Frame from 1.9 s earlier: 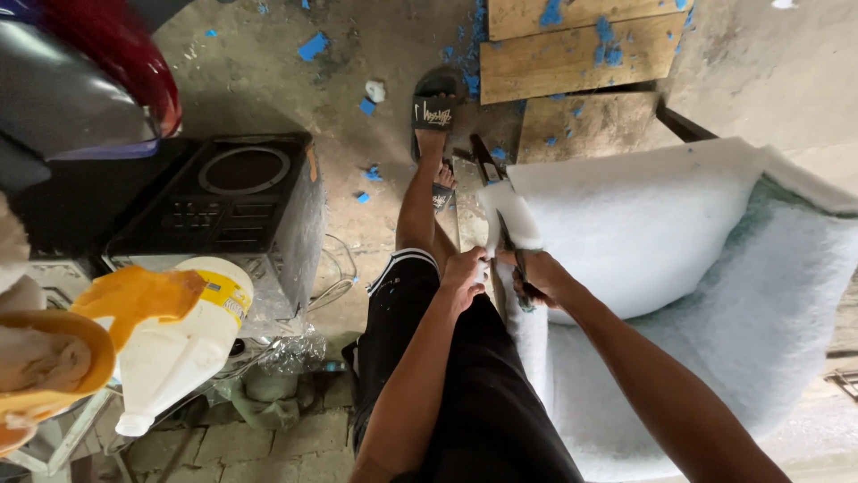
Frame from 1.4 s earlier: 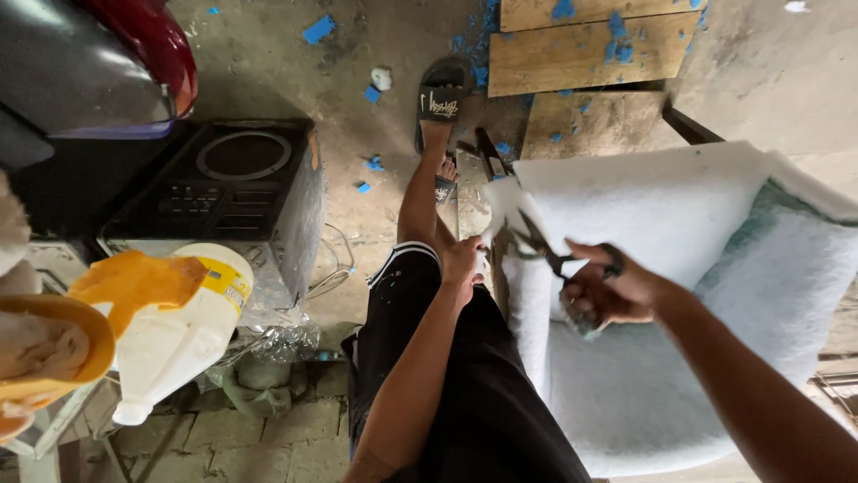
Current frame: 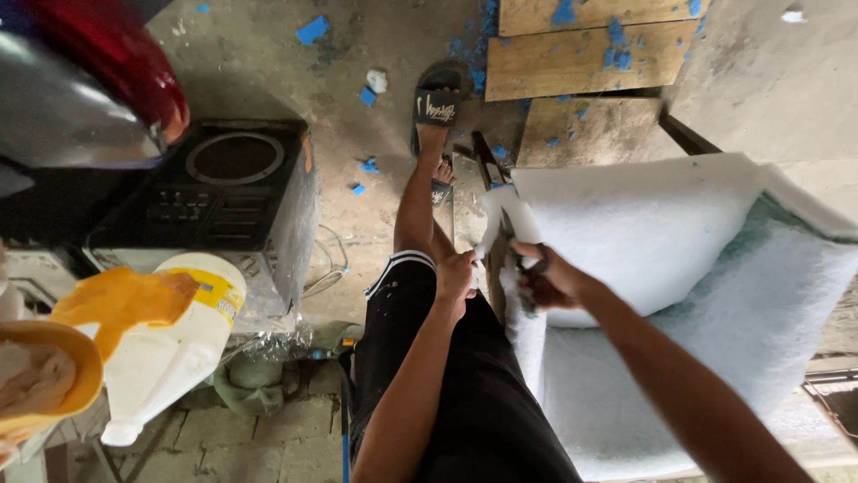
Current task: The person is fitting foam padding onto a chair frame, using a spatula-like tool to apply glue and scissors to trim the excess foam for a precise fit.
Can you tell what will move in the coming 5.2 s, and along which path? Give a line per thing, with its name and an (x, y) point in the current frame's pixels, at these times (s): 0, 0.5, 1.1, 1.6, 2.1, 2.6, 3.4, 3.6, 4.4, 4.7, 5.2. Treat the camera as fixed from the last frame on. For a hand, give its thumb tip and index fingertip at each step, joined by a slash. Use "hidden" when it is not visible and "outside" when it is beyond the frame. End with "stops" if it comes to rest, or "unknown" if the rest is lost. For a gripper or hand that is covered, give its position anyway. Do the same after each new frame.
large black scissors: (516, 255) (513, 242) (511, 248) (503, 224) (500, 228) (523, 214) (597, 351) (588, 360) (584, 348) (585, 288) (595, 257)
white foam strip: (487, 237) (482, 236) (479, 238) (479, 243) (473, 245) (435, 240) (547, 189) (557, 206) (444, 144) (521, 188) (530, 197)
left hand: (456, 268)/(467, 261) (452, 262)/(473, 255) (456, 273)/(470, 273) (471, 268)/(465, 288) (461, 279)/(447, 285) (439, 252)/(442, 258) (513, 199)/(519, 182) (511, 208)/(532, 197) (486, 182)/(485, 170) (516, 208)/(498, 214) (531, 218)/(507, 203)
right hand: (509, 243)/(526, 279) (497, 220)/(520, 254) (487, 229)/(511, 255) (486, 208)/(504, 242) (480, 214)/(500, 240) (540, 189)/(545, 226) (627, 383)/(587, 396) (614, 393)/(577, 406) (585, 365)/(582, 393) (565, 299)/(579, 334) (577, 278)/(591, 309)

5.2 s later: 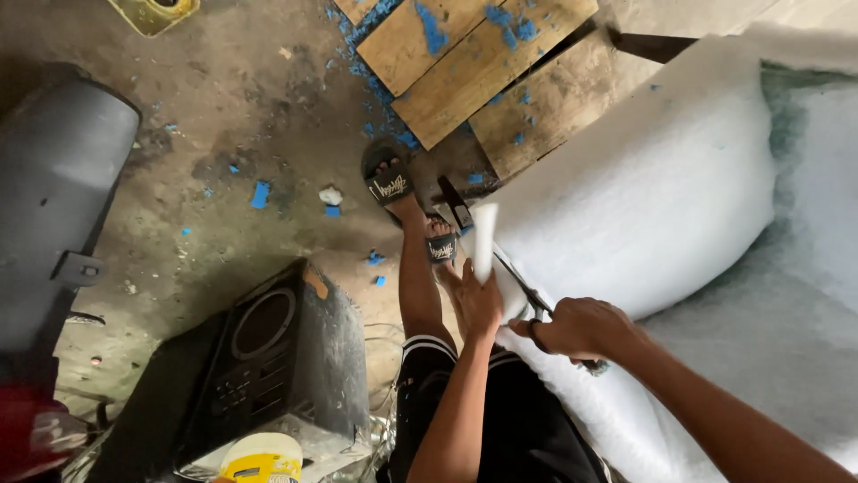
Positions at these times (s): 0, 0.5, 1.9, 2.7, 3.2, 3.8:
large black scissors: (536, 303) (530, 301) (500, 265) stops
white foam strip: (483, 243) (477, 248) (474, 247) (466, 248) stops
right hand: (524, 339)/(560, 362) (516, 337)/(561, 364) (498, 295)/(520, 318) (505, 288)/(523, 311) (500, 274)/(517, 292) (498, 272)/(521, 292)

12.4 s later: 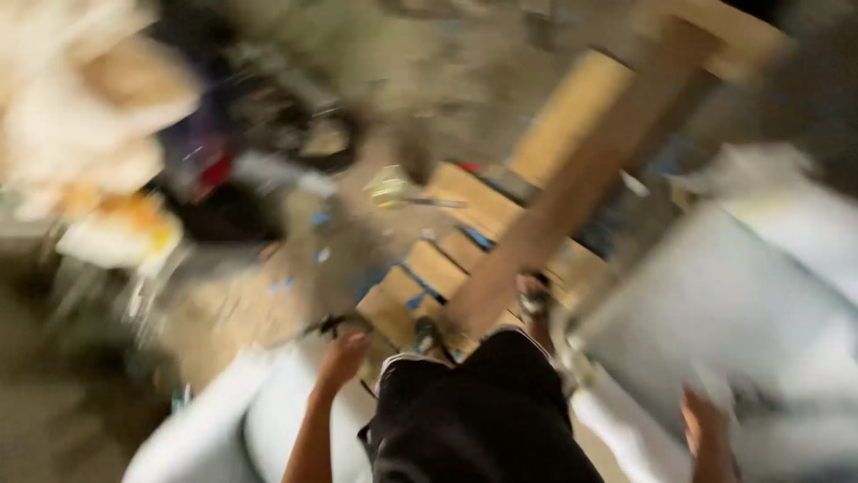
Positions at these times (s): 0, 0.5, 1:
left hand: (360, 348)/(365, 345) (384, 363)/(392, 366) (381, 402)/(400, 409)

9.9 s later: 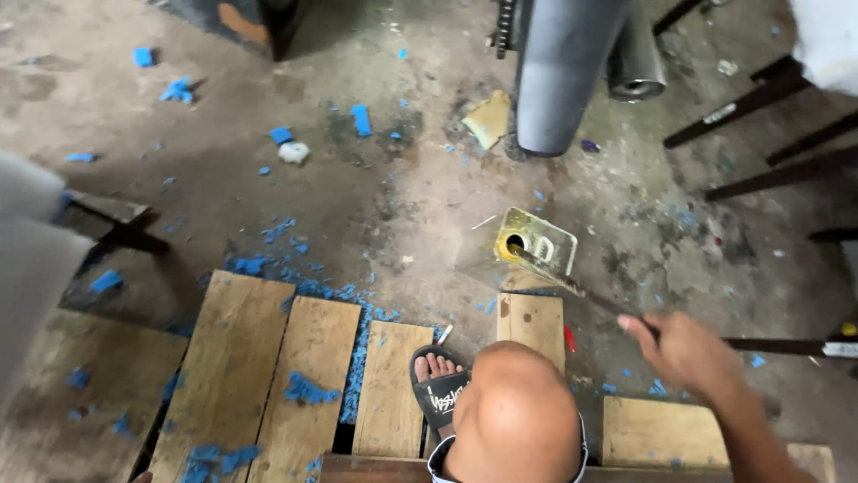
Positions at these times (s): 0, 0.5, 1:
long thin glue spatula: (583, 293) (579, 326) hidden
right hand: (623, 321)/(641, 347) (629, 368)/(619, 378) unknown

